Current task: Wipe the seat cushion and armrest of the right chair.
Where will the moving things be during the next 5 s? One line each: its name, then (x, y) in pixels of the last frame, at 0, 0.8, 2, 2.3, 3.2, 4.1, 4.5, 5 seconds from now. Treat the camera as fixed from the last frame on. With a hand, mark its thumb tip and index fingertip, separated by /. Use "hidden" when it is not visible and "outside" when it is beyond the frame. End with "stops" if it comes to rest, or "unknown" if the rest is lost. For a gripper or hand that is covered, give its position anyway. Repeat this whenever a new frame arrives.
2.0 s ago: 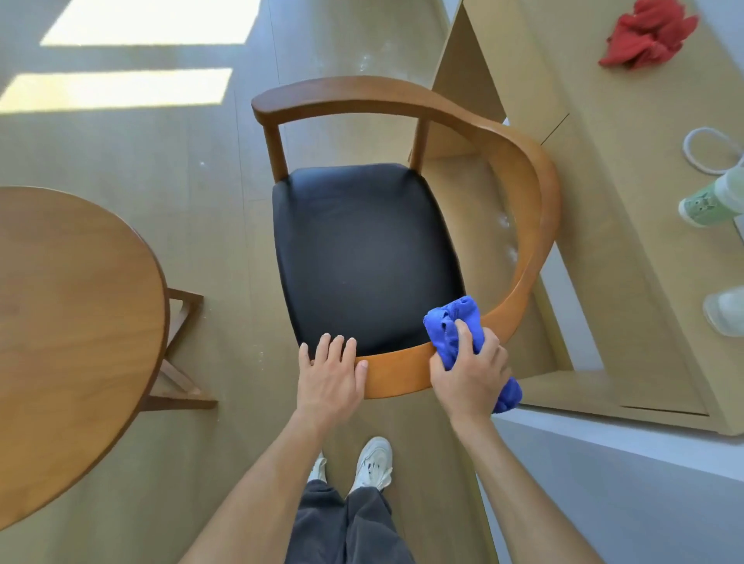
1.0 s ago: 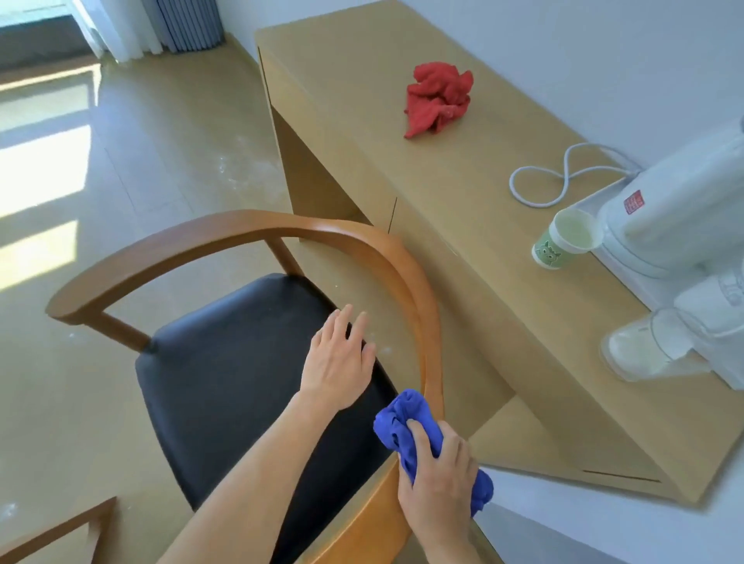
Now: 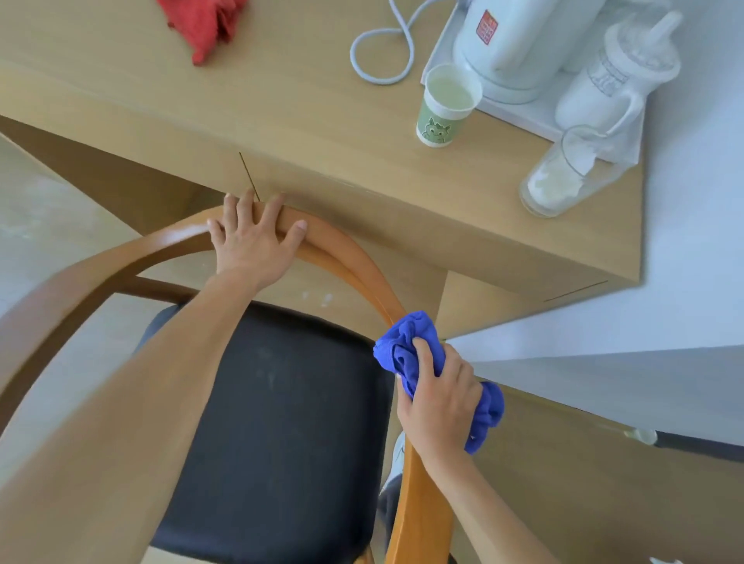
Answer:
blue towel: (430, 370) (330, 249) (246, 215) (209, 220) outside (31, 313) outside (157, 240)
left hand: (300, 218)/(281, 194) (252, 204)/(267, 185) outside outside outside outside outside outside
right hand: (405, 380)/(423, 348) (320, 276)/(321, 226) (222, 249)/(205, 206) (194, 262)/(165, 218) outside outside/(10, 310) outside (119, 247)/(135, 222)

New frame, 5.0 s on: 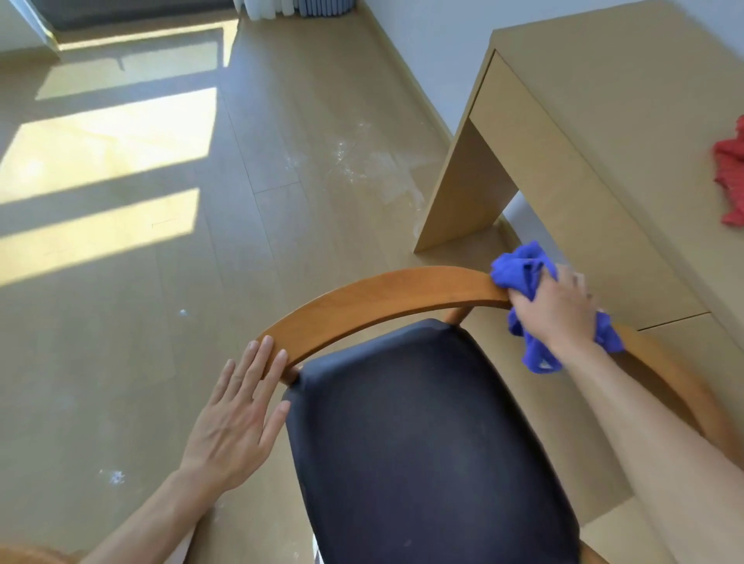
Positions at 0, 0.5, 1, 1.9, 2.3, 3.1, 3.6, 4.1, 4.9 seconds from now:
blue towel: (544, 302) (336, 315) (565, 313) (709, 436) outside (515, 476) (479, 433) outside (421, 542)
left hand: (284, 398)/(276, 352) (290, 396)/(282, 347) (320, 376)/(304, 341) (316, 377)/(334, 325) (309, 370)/(317, 324) (388, 457)/(378, 405) (348, 480)/(343, 436) (337, 488)/(342, 442) (337, 461)/(339, 419)
right hand: (516, 285)/(535, 276) (318, 338)/(321, 300) (542, 300)/(548, 276) (687, 437)/(736, 404) (718, 562)/(726, 560) (504, 471)/(516, 431) (465, 451)/(475, 423) outside outside/(399, 559)

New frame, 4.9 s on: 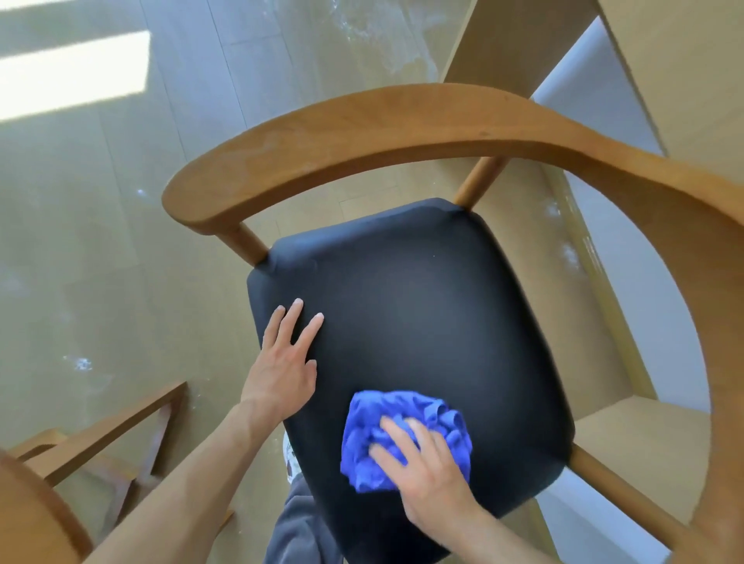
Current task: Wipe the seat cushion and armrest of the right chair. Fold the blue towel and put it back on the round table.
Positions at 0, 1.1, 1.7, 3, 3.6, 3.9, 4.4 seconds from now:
blue towel: (405, 437) (449, 259) (439, 308) (473, 486) outside hidden hidden
left hand: (311, 352)/(315, 305) (279, 369)/(279, 339) (269, 364)/(280, 320) (294, 509)/(290, 463) outside unknown
right hand: (413, 473)/(379, 453) (466, 287)/(441, 266) (424, 329)/(422, 297) (469, 507)/(463, 468) outside unknown

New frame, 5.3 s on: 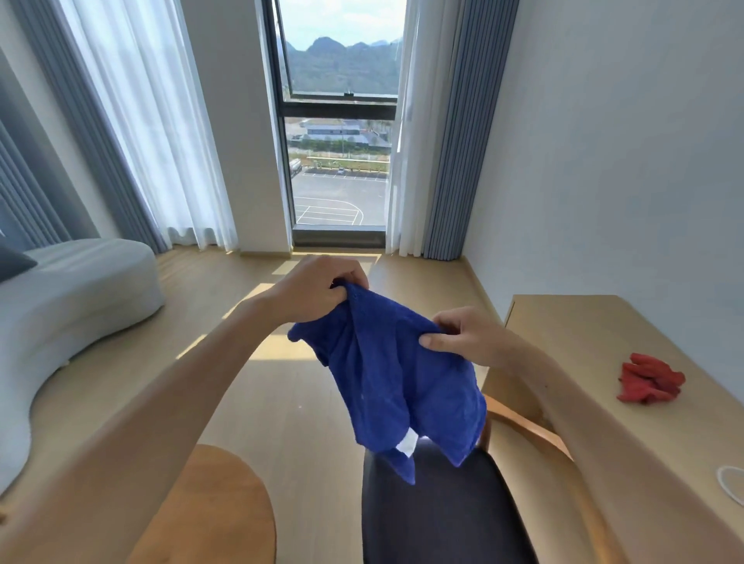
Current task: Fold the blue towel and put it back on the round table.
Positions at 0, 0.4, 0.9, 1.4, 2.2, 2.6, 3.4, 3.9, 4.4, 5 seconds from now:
blue towel: (393, 370) (403, 347) (359, 385) (364, 360) (376, 350) (372, 365) (372, 374) (386, 350) (366, 395) (383, 357)
left hand: (334, 286)/(364, 294) (312, 271)/(332, 284) (382, 271)/(378, 281) (353, 263)/(350, 273) (323, 273)/(326, 272) (299, 257)/(306, 266) (271, 304)/(298, 282) (285, 266)/(291, 259) (273, 295)/(299, 276) (279, 305)/(298, 273)
right hand: (419, 338)/(423, 345) (441, 316)/(438, 321) (361, 327)/(387, 338) (403, 285)/(392, 291) (454, 262)/(459, 278) (474, 284)/(461, 283) (488, 307)/(470, 277) (488, 274)/(483, 271) (481, 314)/(462, 298) (475, 328)/(466, 296)

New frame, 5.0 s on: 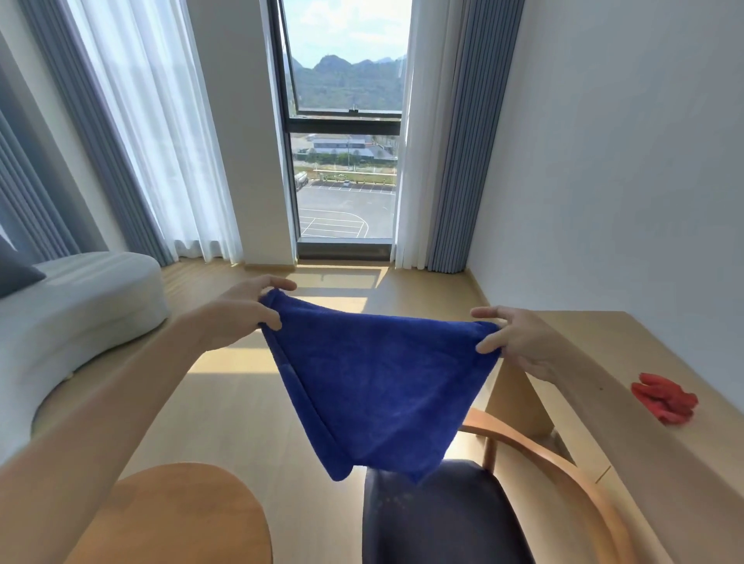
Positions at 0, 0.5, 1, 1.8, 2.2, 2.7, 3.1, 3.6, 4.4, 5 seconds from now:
blue towel: (381, 381) (380, 394) (375, 401) (374, 403) (360, 398) (366, 390) (369, 392) (371, 421) (380, 419) (389, 407)
left hand: (277, 327)/(296, 295) (276, 293)/(279, 297) (269, 306)/(275, 310) (254, 301)/(256, 305) (250, 315)/(257, 303) (252, 308)/(250, 308) (259, 314)/(258, 322) (296, 332)/(295, 343) (358, 356)/(374, 350) (348, 330)/(353, 332)
right hand: (476, 352)/(467, 319) (481, 305)/(484, 308) (480, 314)/(478, 313) (487, 310)/(491, 312) (485, 343)/(476, 328) (489, 343)/(481, 326) (496, 325)/(482, 323) (457, 340)/(452, 341) (397, 352)/(392, 343) (459, 331)/(450, 324)

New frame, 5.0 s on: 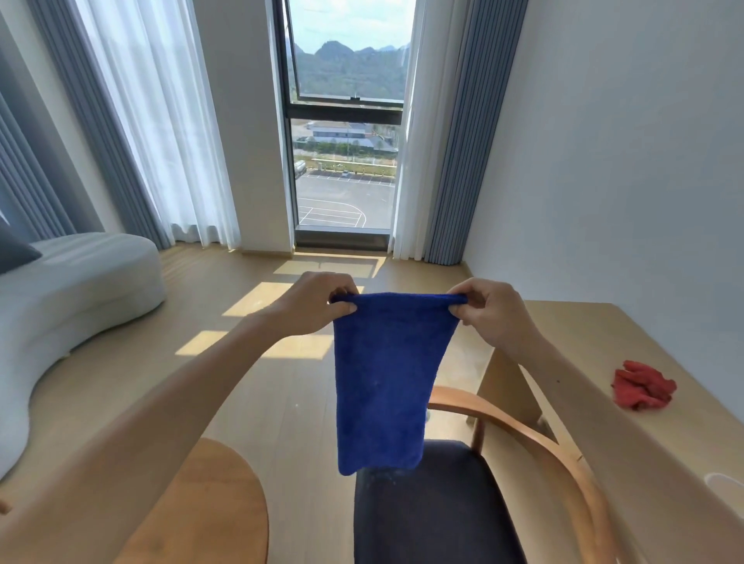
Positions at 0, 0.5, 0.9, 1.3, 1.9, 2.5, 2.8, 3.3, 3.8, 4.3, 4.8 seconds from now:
blue towel: (386, 374) (386, 349) (367, 405) (381, 350) (377, 365) (374, 365) (375, 354) (375, 357) (373, 353) (369, 368) (322, 397)
left hand: (349, 303)/(354, 304) (351, 279)/(359, 285) (362, 331)/(361, 305) (343, 311)/(341, 284) (340, 310)/(342, 304) (339, 300)/(336, 301) (333, 314)/(332, 303) (332, 328)/(335, 316) (332, 297)/(336, 290) (326, 345)/(332, 316) (273, 375)/(283, 355)
right hand: (453, 306)/(445, 299) (448, 289)/(444, 285) (425, 346)/(422, 313) (421, 320)/(436, 294) (422, 319)/(427, 304) (411, 327)/(416, 304) (417, 324)/(412, 310) (417, 336)/(415, 325) (414, 311)/(419, 305) (408, 348)/(407, 324) (365, 372)/(359, 341)

